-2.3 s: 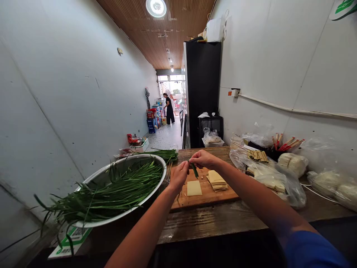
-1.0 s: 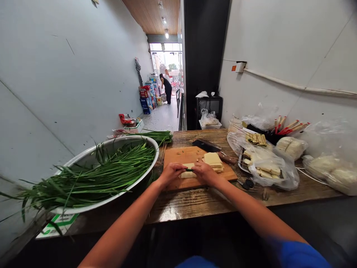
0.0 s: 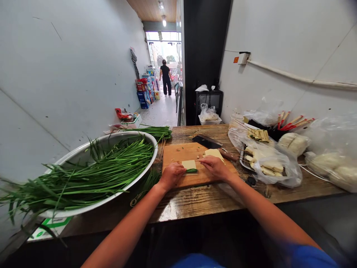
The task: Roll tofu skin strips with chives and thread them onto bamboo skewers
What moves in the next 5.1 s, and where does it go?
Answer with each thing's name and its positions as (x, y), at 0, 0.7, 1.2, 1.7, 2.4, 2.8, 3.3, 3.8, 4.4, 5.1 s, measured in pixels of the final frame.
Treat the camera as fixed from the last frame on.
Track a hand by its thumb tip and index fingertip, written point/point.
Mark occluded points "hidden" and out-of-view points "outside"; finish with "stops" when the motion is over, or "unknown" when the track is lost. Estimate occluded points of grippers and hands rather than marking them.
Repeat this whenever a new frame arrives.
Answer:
right hand: (201, 164)/(197, 164) (195, 172)/(196, 175) (194, 173)/(196, 175) (195, 172)/(197, 176) (196, 172)/(197, 176) (196, 170)/(195, 173) (197, 167)/(195, 168) (197, 166)/(194, 167) (193, 169)/(194, 170) (191, 170)/(193, 171)

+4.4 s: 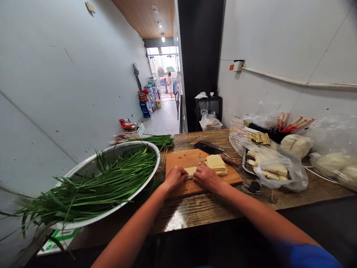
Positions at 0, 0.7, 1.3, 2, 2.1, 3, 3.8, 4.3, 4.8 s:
left hand: (186, 176)/(188, 179) (189, 179)/(190, 176) (188, 175)/(188, 178) (188, 173)/(189, 175) (187, 173)/(189, 174) (185, 171)/(188, 172) (186, 169)/(187, 171) stops
right hand: (196, 176)/(197, 177) (193, 177)/(196, 178) (194, 176)/(194, 175) (195, 174)/(197, 176) (195, 174)/(197, 176) (195, 174)/(196, 174) (195, 172)/(196, 172) (194, 169)/(195, 170) (194, 169)/(195, 169)

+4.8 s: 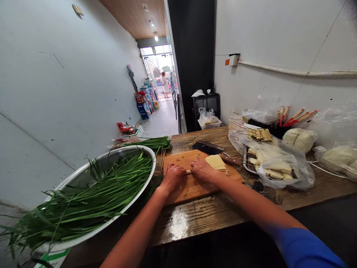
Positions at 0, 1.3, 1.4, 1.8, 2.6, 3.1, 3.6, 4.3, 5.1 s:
bamboo skewer: hidden (147, 239) (147, 239) (147, 239) outside outside (212, 204) (212, 199) (187, 198)
right hand: (193, 172)/(194, 173) (160, 251)/(160, 244) (169, 249)/(167, 246) (176, 229)/(175, 231) (153, 257)/(151, 256) outside (243, 225)/(241, 224) (238, 222)/(227, 204) (210, 218)/(203, 203)

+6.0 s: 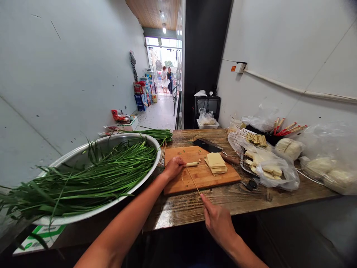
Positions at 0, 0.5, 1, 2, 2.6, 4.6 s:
right hand: (209, 208)/(202, 195) (212, 212)/(204, 197) (209, 209)/(202, 195) (205, 207)/(200, 194) (200, 210)/(195, 192) (193, 192)/(192, 191)

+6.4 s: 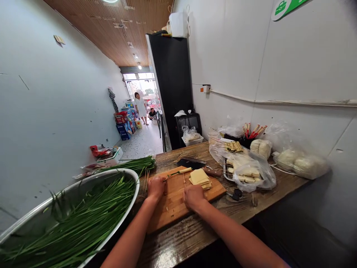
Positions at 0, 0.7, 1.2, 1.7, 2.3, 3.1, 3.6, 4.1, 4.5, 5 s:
tofu skin square: (199, 176) (197, 176) (177, 184) (172, 198) (173, 202) stops
small bunch of long chives: hidden hidden hidden hidden hidden (92, 213) (100, 205) (105, 204) (90, 217) (78, 189)
left hand: (164, 182)/(166, 180) (192, 196)/(195, 192) (172, 183)/(175, 182) unknown
right hand: (185, 193)/(189, 195) (203, 178)/(203, 179) (181, 181)/(181, 180) (179, 206)/(180, 207) (143, 199)/(148, 202) (104, 209)/(105, 210) (124, 198)/(119, 192) (119, 195)/(118, 197) (139, 156)/(140, 160) (117, 190)/(110, 187)

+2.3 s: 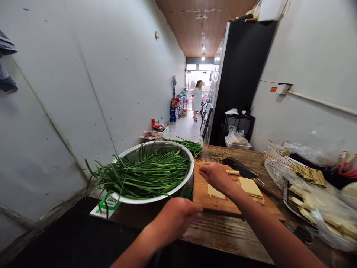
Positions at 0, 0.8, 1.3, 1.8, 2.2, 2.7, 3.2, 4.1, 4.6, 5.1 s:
small bunch of long chives: hidden (164, 162) (168, 160) (171, 161) (162, 164) (167, 142) (184, 106) (249, 212) (248, 213) (242, 211)
left hand: (194, 209)/(198, 214) (167, 164)/(170, 166) (167, 163)/(168, 162) (168, 165)/(171, 164) (159, 168)/(163, 167) (168, 142)/(172, 144) (185, 113)/(187, 112) (259, 217)/(252, 221) (256, 216)/(248, 221) (246, 216)/(235, 221)
right hand: (200, 172)/(202, 177) (170, 164)/(170, 165) (183, 163)/(180, 158) (182, 159)/(180, 161) (201, 135)/(199, 139) (180, 155)/(175, 151) (150, 183)/(148, 176) (262, 218)/(256, 194) (259, 219)/(255, 193) (249, 214)/(249, 215)

